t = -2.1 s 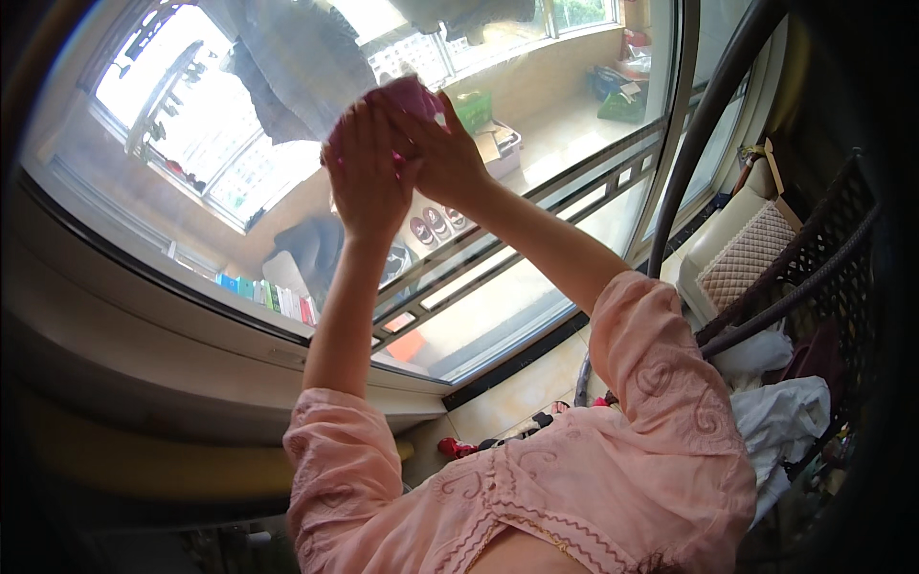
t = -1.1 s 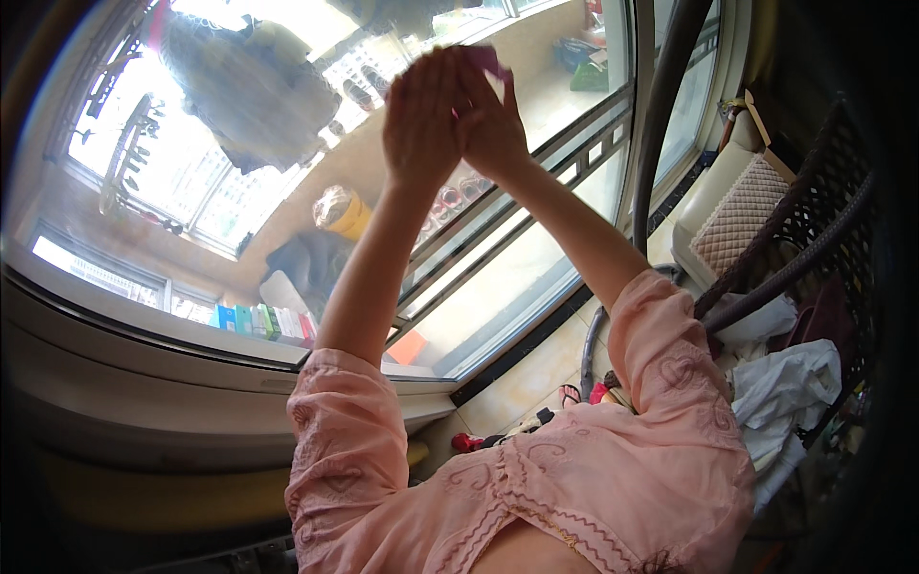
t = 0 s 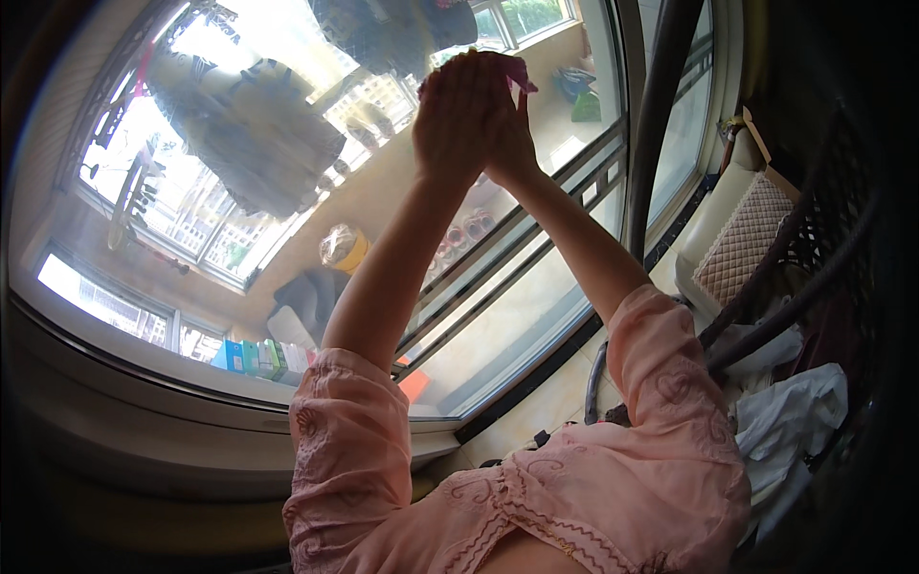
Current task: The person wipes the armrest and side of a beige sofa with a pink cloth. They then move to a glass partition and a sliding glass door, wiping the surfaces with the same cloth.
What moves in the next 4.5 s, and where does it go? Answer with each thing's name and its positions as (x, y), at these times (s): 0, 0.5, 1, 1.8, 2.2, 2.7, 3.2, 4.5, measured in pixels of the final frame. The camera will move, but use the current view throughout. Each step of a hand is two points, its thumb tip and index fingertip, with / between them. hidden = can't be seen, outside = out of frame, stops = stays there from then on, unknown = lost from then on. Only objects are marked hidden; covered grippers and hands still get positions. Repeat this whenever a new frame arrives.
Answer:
pink cloth: (485, 72) (457, 216) (251, 266) (286, 345) (156, 318) (233, 346) (338, 365) (295, 278)
sliding glass door: (395, 230) (395, 230) (395, 230) (395, 230) (395, 230) (395, 230) (395, 230) (386, 256)
left hand: (496, 115)/(486, 71) (458, 251)/(453, 215) (279, 293)/(238, 266) (310, 362)/(272, 347) (190, 331)/(147, 332) (256, 360)/(212, 352) (361, 383)/(320, 372) (319, 301)/(281, 277)
right hand: (463, 125)/(473, 77) (450, 249)/(448, 211) (270, 296)/(242, 269) (301, 364)/(271, 352) (183, 336)/(159, 333) (249, 361)/(219, 358) (350, 379)/(324, 373) (314, 307)/(288, 280)

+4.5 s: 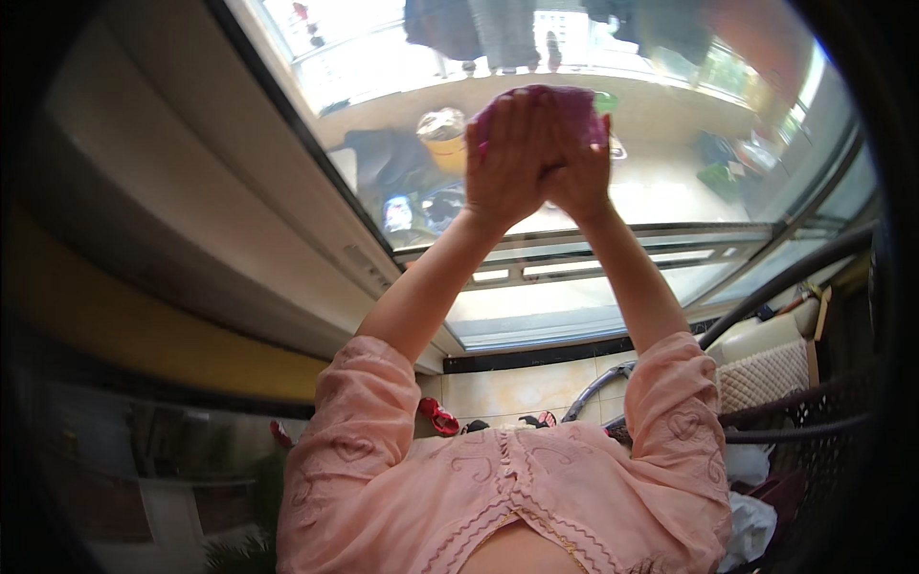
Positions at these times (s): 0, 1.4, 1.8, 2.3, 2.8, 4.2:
pink cloth: (549, 115) (702, 131) (677, 115) (661, 97) (651, 15) (632, 50)
sliding glass door: (567, 165) (665, 166) (702, 178) (717, 177) (724, 180) (776, 327)
left hand: (567, 158)/(538, 102) (689, 178)/(698, 129) (662, 151)/(670, 108) (685, 174)/(655, 90) (639, 98)/(616, 8) (632, 84)/(604, 53)
right hand: (527, 158)/(532, 110) (673, 155)/(685, 120) (650, 144)/(662, 103) (632, 138)/(641, 95) (596, 58)/(623, 1) (588, 91)/(599, 40)

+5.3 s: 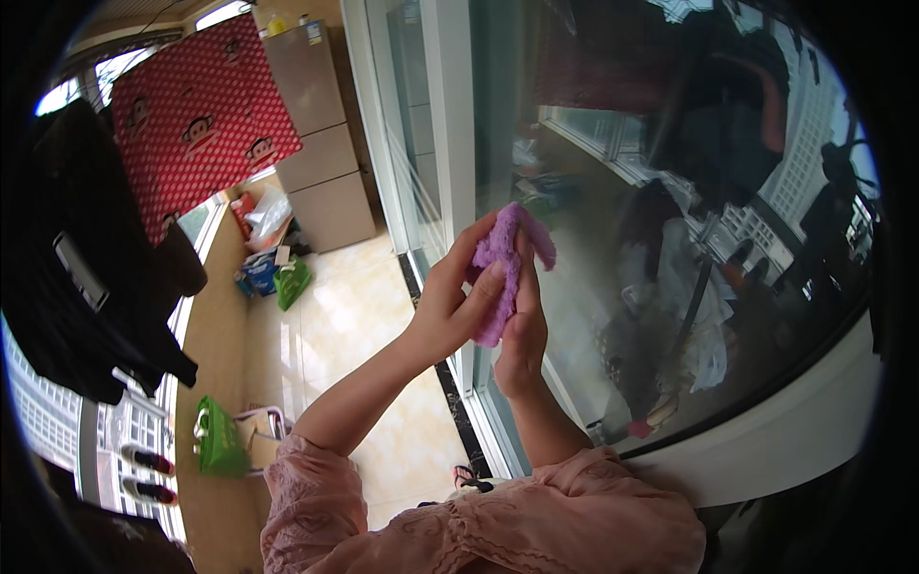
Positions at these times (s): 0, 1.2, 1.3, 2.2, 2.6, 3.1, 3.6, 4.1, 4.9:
pink cloth: (503, 265) (523, 218) (538, 151) (613, 26) (593, 222) (570, 243) (544, 3) (552, 111) (596, 224)
left hand: (499, 267)/(500, 221) (540, 176)/(565, 170) (545, 108)/(562, 91) (612, 73)/(604, 10) (569, 275)/(591, 216) (548, 243)/(570, 224) (543, 34)/outside (537, 148)/(525, 104) (572, 217)/(593, 185)
right hand: (518, 304)/(523, 234) (541, 230)/(581, 200) (576, 154)/(589, 106) (606, 46)/outside (579, 242)/(603, 207) (528, 264)/(559, 223) (543, 35)/outside (533, 143)/(536, 102) (588, 250)/(610, 207)

